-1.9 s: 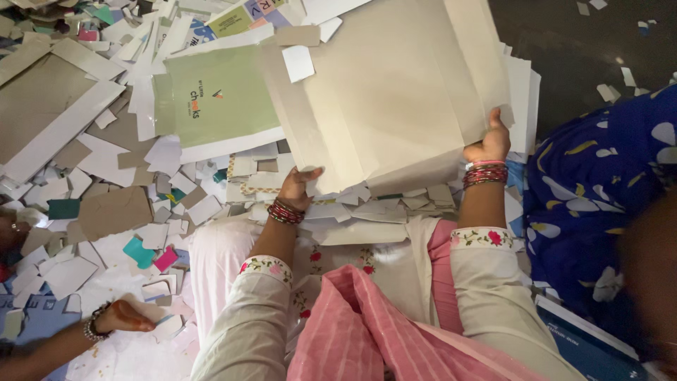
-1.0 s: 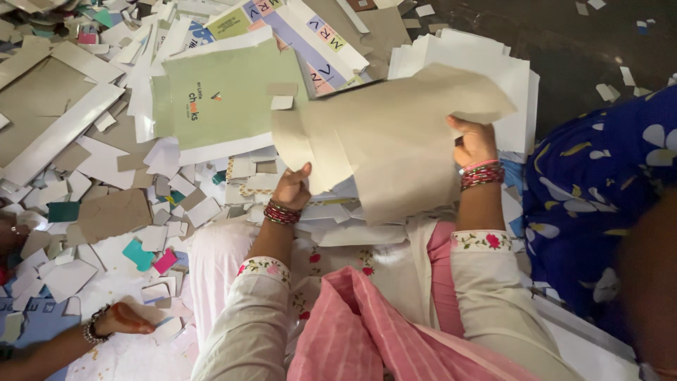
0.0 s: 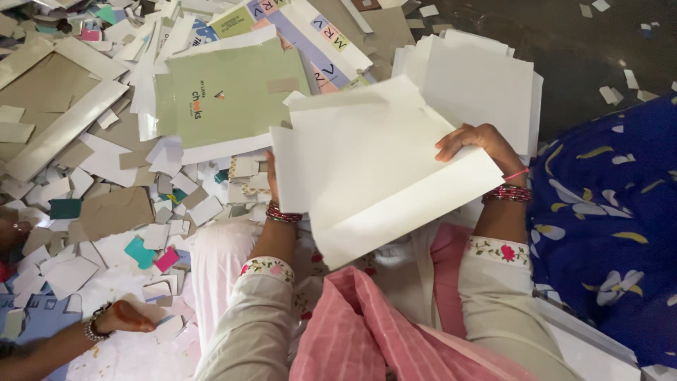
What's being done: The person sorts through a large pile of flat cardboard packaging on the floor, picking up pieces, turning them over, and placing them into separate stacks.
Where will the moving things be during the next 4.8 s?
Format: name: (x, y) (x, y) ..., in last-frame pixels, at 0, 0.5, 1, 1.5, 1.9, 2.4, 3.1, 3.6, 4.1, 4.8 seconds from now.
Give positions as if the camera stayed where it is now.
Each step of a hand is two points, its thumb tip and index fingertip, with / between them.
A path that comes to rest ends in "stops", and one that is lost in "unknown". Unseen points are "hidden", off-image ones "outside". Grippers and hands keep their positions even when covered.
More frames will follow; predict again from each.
beige and white flattened box: (381, 169) (423, 135) (408, 151) (432, 138) (427, 123) (368, 89) (366, 118) (338, 99) (329, 110) (339, 135)
left hand: (266, 153)/(296, 138) (321, 162)/(310, 151) (325, 170)/(310, 155) (328, 173)/(319, 153) (314, 159)/(303, 143) (286, 158)/(269, 146) (317, 159)/(323, 169) (261, 153)/(290, 139) (290, 152)/(297, 165) (303, 171)/(304, 180)
right hand: (453, 161)/(448, 161) (465, 116)/(452, 128) (438, 121)/(424, 124) (427, 151)/(411, 147) (413, 153)/(394, 144) (348, 194)/(351, 163) (381, 149)/(384, 144) (375, 153)/(378, 132) (378, 157)/(384, 128) (392, 150)/(402, 146)

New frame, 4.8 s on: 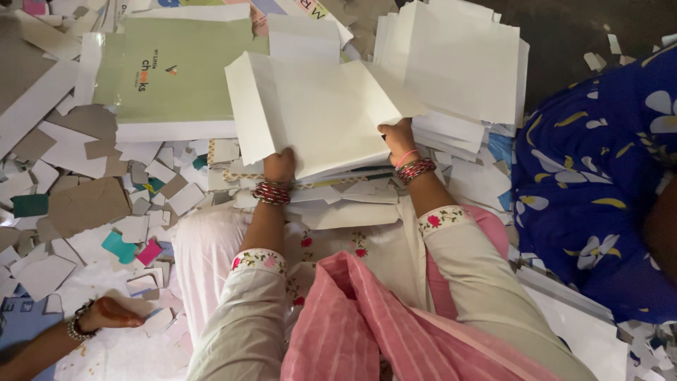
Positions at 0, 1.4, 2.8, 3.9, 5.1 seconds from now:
beige and white flattened box: (323, 111) (311, 107) (315, 101) (331, 107) (348, 135)
left hand: (288, 151)/(289, 160) (302, 157)/(319, 134) (329, 165)/(333, 149) (321, 145)/(301, 115) (319, 162)/(310, 132)
right hand: (379, 124)/(389, 120) (368, 142)/(347, 115) (356, 153)/(342, 140) (371, 120)/(364, 119) (376, 134)/(386, 120)

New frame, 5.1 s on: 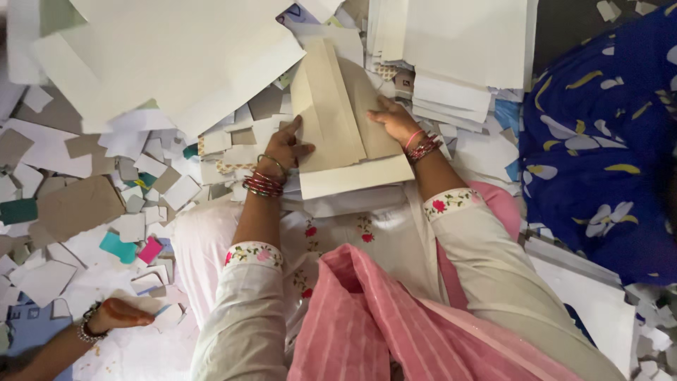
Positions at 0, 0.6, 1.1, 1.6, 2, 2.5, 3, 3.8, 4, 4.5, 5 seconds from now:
beige and white flattened box: (341, 116) (340, 116) (358, 98) (338, 81) (282, 72) (297, 88) (306, 88) (362, 45) (382, 30) (480, 28) (483, 32)
left hand: (311, 149)/(299, 118) (311, 148)/(298, 119) (327, 145)/(313, 112) (319, 143)/(299, 103) (280, 123)/(257, 99) (291, 134)/(260, 108) (296, 143)/(261, 115) (292, 124)/(263, 110) (297, 127)/(269, 108) (309, 139)/(284, 106) (300, 129)/(291, 105)
right hand: (370, 113)/(380, 95) (365, 118)/(374, 103) (392, 95)/(400, 55) (373, 107)/(389, 48) (363, 131)/(351, 105) (348, 139)/(353, 125) (361, 144)/(359, 135) (397, 87)/(404, 54) (432, 68)/(440, 37) (495, 100)/(501, 92) (503, 88)/(510, 86)

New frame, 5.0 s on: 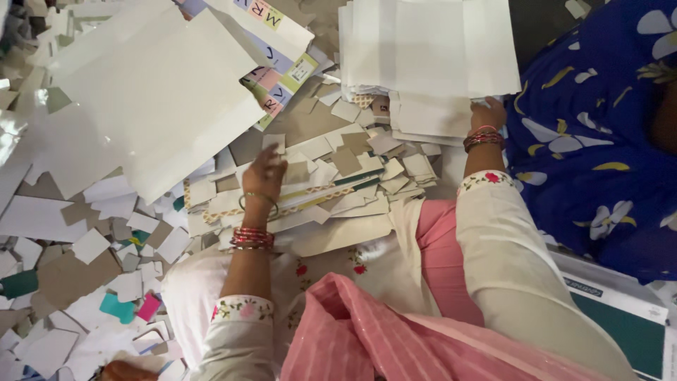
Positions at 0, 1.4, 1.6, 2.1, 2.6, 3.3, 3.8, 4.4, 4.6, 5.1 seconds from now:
glossy white flattened box: (148, 95) (324, 124) (329, 126) (338, 115) (457, 39) (426, 47) stops
green printed flattened box: (132, 120) (132, 120) (132, 120) (132, 120) (132, 120) (132, 120) (132, 120) (158, 129) (145, 134) (99, 108)
left hand: (285, 165)/(275, 144) (335, 193)/(349, 176) (342, 200)/(351, 189) (339, 199)/(348, 187) (341, 196)/(348, 177) (276, 156)/(260, 137) (150, 166)/(154, 185) (158, 158)/(158, 162) (156, 160)/(152, 155) (201, 157)/(187, 144)
right hand: (477, 96)/(484, 94) (427, 96)/(429, 93) (422, 126)/(440, 116) (438, 111)/(442, 94) (453, 100)/(456, 98) (420, 118)/(418, 134) (414, 128)/(419, 140) (419, 134)/(425, 141) (421, 136)/(427, 141) (400, 136)/(399, 137)

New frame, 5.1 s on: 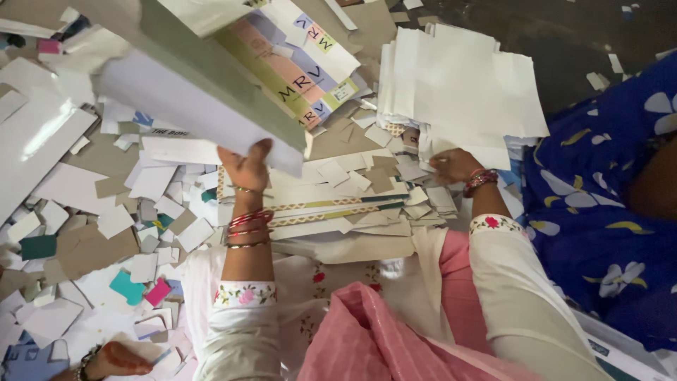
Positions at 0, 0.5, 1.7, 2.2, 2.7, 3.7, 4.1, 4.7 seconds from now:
green printed flattened box: (206, 79) (297, 117) (342, 88) (347, 88) (450, 53) (487, 89) stops
left hand: (266, 144)/(256, 130) (252, 158)/(267, 121) (295, 154)/(272, 129) (305, 154)/(285, 136) (309, 146)/(283, 122) (279, 149)/(273, 138) (251, 135)/(242, 132) (274, 125)/(275, 130)
right hand: (434, 165)/(431, 166) (383, 160)/(376, 161) (439, 124)/(430, 123) (394, 150)/(394, 142) (469, 121)/(483, 114) (482, 149)/(488, 151) (495, 190)/(502, 173) (497, 126)/(495, 136)

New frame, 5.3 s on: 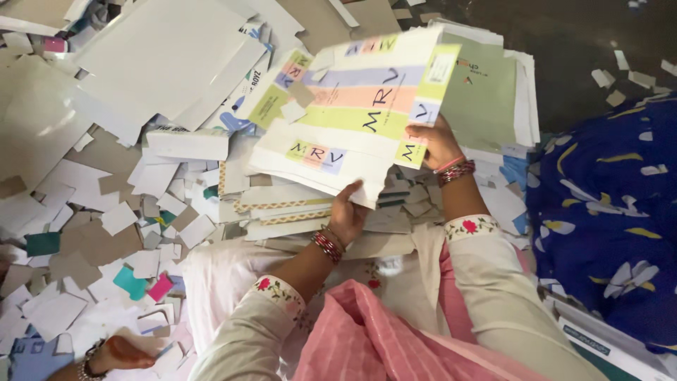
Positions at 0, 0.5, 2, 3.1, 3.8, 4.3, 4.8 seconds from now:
striped MRV flattened box: (349, 104) (314, 80) (379, 128) (468, 104) (459, 92) stops
left hand: (359, 183)/(366, 177) (332, 182)/(324, 174) (263, 146)/(255, 130) (262, 150)/(250, 139) (256, 152)/(246, 141) (285, 128)/(271, 109) (289, 115)/(283, 102)
right hand: (410, 130)/(410, 110) (408, 131)/(408, 102) (494, 154)/(498, 133) (465, 156)/(469, 156) (427, 158)/(424, 177) (403, 163)/(409, 175) (396, 157)/(399, 156)

